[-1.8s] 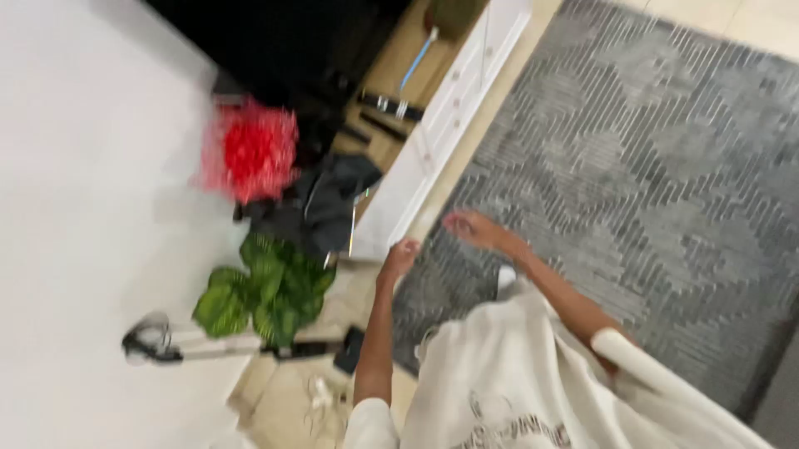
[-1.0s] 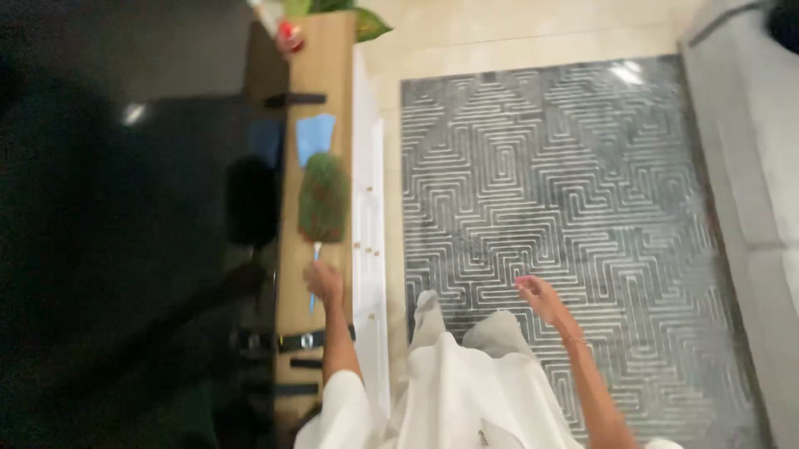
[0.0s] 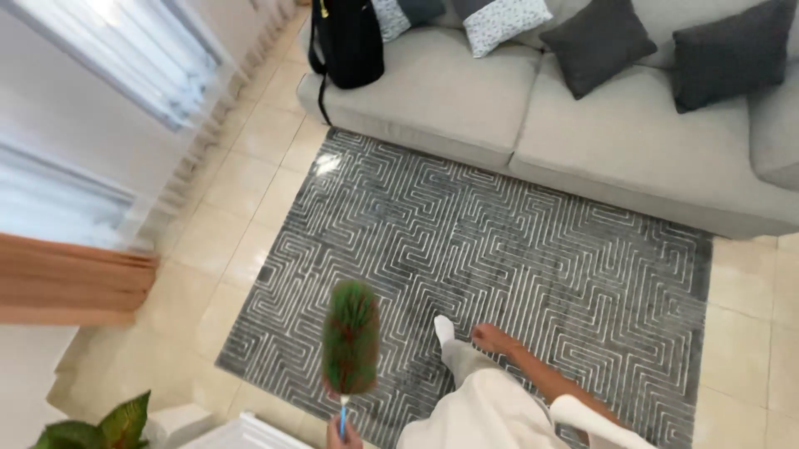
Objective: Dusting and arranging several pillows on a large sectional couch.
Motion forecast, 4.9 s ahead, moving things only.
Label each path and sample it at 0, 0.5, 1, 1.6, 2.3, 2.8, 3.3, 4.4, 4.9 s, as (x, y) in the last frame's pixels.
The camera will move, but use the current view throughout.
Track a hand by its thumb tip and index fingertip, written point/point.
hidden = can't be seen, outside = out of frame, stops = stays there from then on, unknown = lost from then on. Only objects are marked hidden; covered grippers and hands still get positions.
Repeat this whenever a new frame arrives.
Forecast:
green and red duster with blue handle: (350, 344) (375, 164) (394, 64) (380, 1) outside outside outside (349, 7) outside
black backpack: (347, 40) (347, 40) (347, 40) (347, 40) outside outside outside outside outside
left hand: (352, 423)/(344, 417) (332, 204)/(334, 190) (341, 101)/(340, 85) outside outside outside outside outside outside
right hand: (472, 339)/(471, 338) (344, 204)/(339, 207) (368, 102)/(366, 105) (383, 22)/(378, 28) (349, 17)/(348, 24) (335, 3)/(340, 7) outside/(327, 4) (345, 41)/(347, 48) (313, 10)/(319, 15)

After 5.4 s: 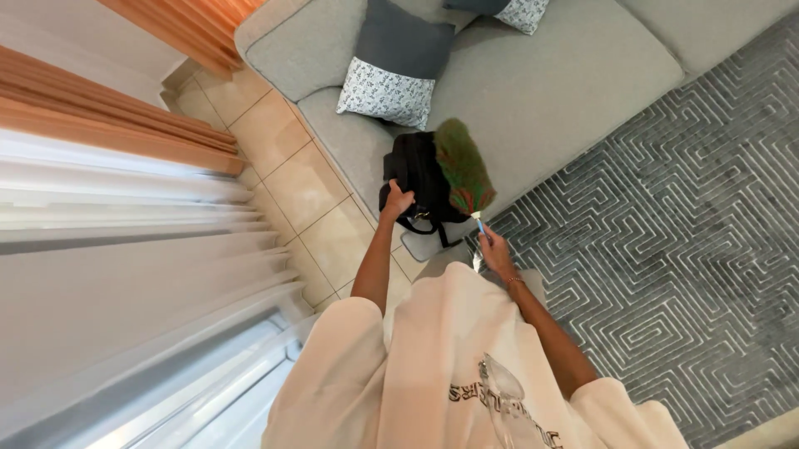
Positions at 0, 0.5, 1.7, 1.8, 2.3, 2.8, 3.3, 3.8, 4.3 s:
green and red duster with blue handle: (464, 172) (487, 179) (515, 158) (513, 177) (506, 179) (533, 180) (555, 178) (511, 156) (490, 157)
black backpack: (422, 181) (439, 152) (454, 151) (457, 152) (447, 161) (487, 174) (486, 151) (462, 167) (450, 183)
left hand: (413, 198)/(393, 180) (439, 112)/(428, 121) (410, 95)/(429, 100) (398, 95)/(417, 98) (379, 117)/(404, 116) (498, 118)/(494, 128) (457, 156)/(446, 156) (437, 184)/(429, 186) (450, 206)/(441, 196)
right hand: (482, 235)/(481, 224) (490, 240)/(487, 232) (517, 223)/(510, 221) (515, 225)/(508, 227) (508, 239)/(505, 237) (527, 244)/(520, 241) (543, 243)/(536, 239) (547, 210)/(549, 207) (548, 174)/(555, 175)

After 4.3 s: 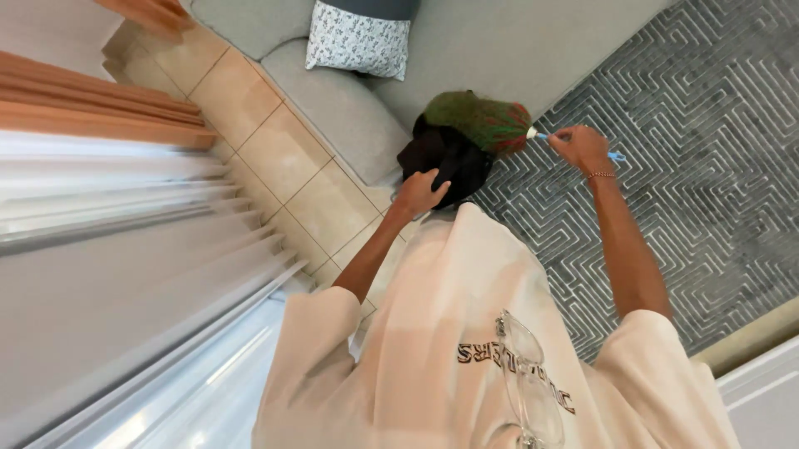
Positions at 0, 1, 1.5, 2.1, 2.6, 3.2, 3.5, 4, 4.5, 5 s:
green and red duster with blue handle: (484, 123) (501, 106) (496, 117) (498, 91) (444, 87) (497, 37) outside outside outside outside
black backpack: (447, 162) (423, 140) (392, 103) (375, 96) stops
gray and white floral pillow: (362, 25) (362, 25) (362, 25) (339, 16) (358, 20) outside outside outside outside outside
left hand: (448, 183)/(436, 173) (379, 132)/(367, 130) (356, 76)/(340, 70) (330, 77)/(308, 65) (339, 82)/(322, 67) outside outside outside outside outside
right hand: (548, 138)/(555, 137) (539, 161)/(533, 170) (526, 161)/(521, 167) (527, 137)/(520, 143) (481, 130)/(477, 139) (518, 99)/(508, 106) (521, 84)/(509, 90) (562, 96)/(562, 97) (623, 67)/(615, 71) (625, 40)/(614, 37)

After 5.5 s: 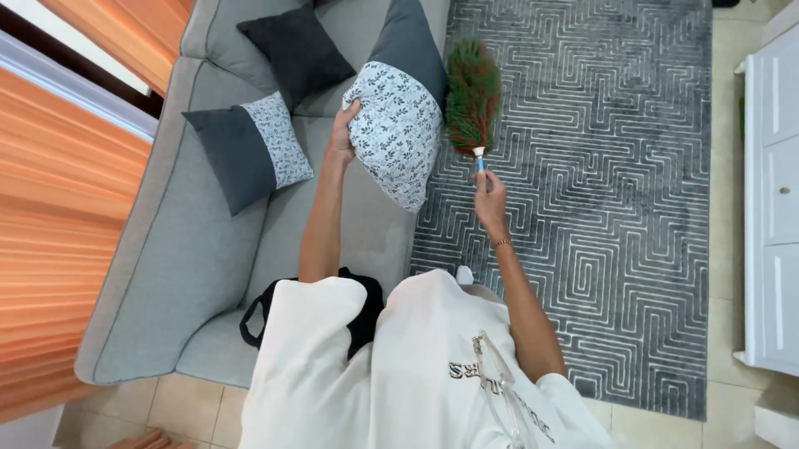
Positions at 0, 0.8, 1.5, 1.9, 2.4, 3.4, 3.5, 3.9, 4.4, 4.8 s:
green and red duster with blue handle: (473, 102) (458, 103) (461, 122) (496, 115) (548, 148) (546, 150) (553, 148) (546, 139) (445, 112) (469, 128)
gray and white floral pillow: (401, 102) (406, 57) (356, 50) (391, 93) (417, 154) (485, 148) (486, 150) (465, 172) (413, 161) (408, 126)
left hand: (357, 101)/(366, 92) (381, 53)/(385, 44) (277, 74)/(301, 60) (314, 96)/(324, 81) (423, 129)/(449, 132) (445, 159)/(450, 165) (452, 165)/(458, 172) (480, 152)/(466, 133) (401, 95)/(400, 114) (389, 79)/(387, 98)
right hand: (478, 173)/(470, 179) (458, 187)/(451, 193) (457, 200)/(447, 209) (474, 201)/(462, 211) (523, 197)/(509, 209) (482, 177)/(479, 189) (484, 180)/(482, 190) (474, 184)/(477, 191) (452, 198)/(449, 213) (454, 203)/(447, 219)

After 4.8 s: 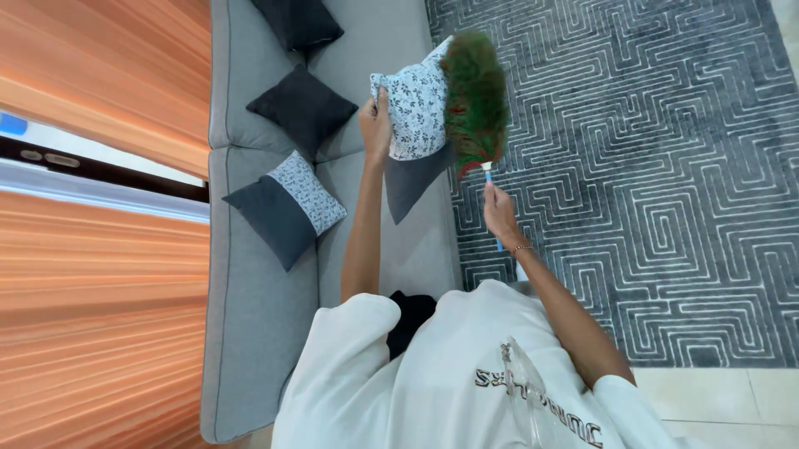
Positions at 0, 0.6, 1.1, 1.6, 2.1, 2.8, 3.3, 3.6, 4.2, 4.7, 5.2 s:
green and red duster with blue handle: (476, 106) (477, 112) (452, 123) (469, 117) (489, 124) (480, 119) (460, 89) (425, 116) (400, 155) (465, 110) (481, 119)
gray and white floral pillow: (418, 127) (416, 143) (409, 154) (404, 158) (393, 157) (394, 123) (388, 107) (374, 115) (404, 92) (388, 99) (397, 110)
left hand: (383, 91)/(388, 110) (372, 99)/(385, 109) (373, 108)/(386, 112) (364, 110)/(376, 116) (334, 122)/(347, 119) (328, 123)/(341, 112) (325, 130)/(342, 113) (329, 138)/(343, 118) (333, 139)/(345, 123) (341, 138)/(350, 123) (341, 152)/(350, 136)
right hand: (486, 183)/(486, 201) (489, 183)/(489, 196) (489, 185)/(491, 195) (490, 184)/(491, 198) (502, 186)/(501, 198) (488, 185)/(480, 199) (475, 187)/(471, 194) (462, 200)/(462, 198) (458, 209)/(459, 205) (477, 187)/(469, 202) (489, 183)/(483, 199)

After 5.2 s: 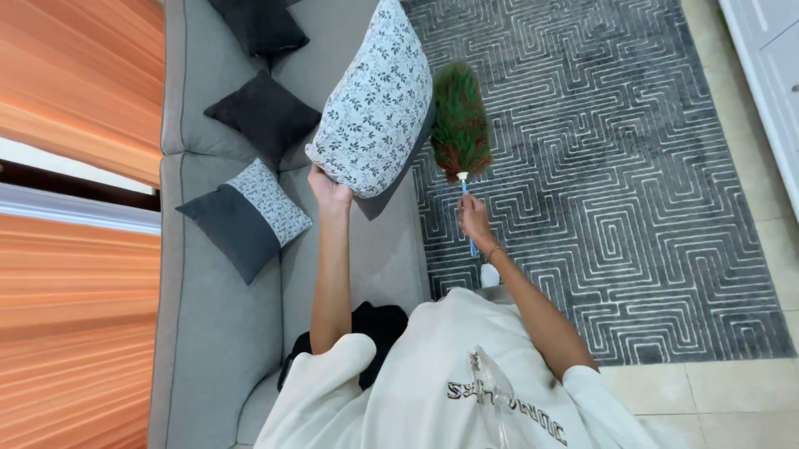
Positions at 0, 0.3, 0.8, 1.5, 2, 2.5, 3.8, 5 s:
green and red duster with blue handle: (461, 127) (449, 120) (423, 143) (386, 141) (414, 178) (429, 234) (533, 244) (544, 247)
gray and white floral pillow: (377, 112) (363, 110) (336, 98) (299, 133) (337, 239) (365, 248) (287, 360) (326, 365)
left hand: (316, 152)/(327, 136) (308, 154)/(317, 135) (300, 155)/(301, 134) (261, 163)/(258, 144) (297, 188)/(296, 199) (337, 192)/(330, 201) (254, 351)/(256, 352) (294, 396)/(298, 395)
right hand: (466, 191)/(459, 206) (464, 197)/(460, 212) (446, 207)/(445, 222) (429, 209)/(433, 222) (479, 231)/(486, 241) (497, 285)/(507, 292) (557, 263)/(568, 276) (592, 281)/(603, 297)

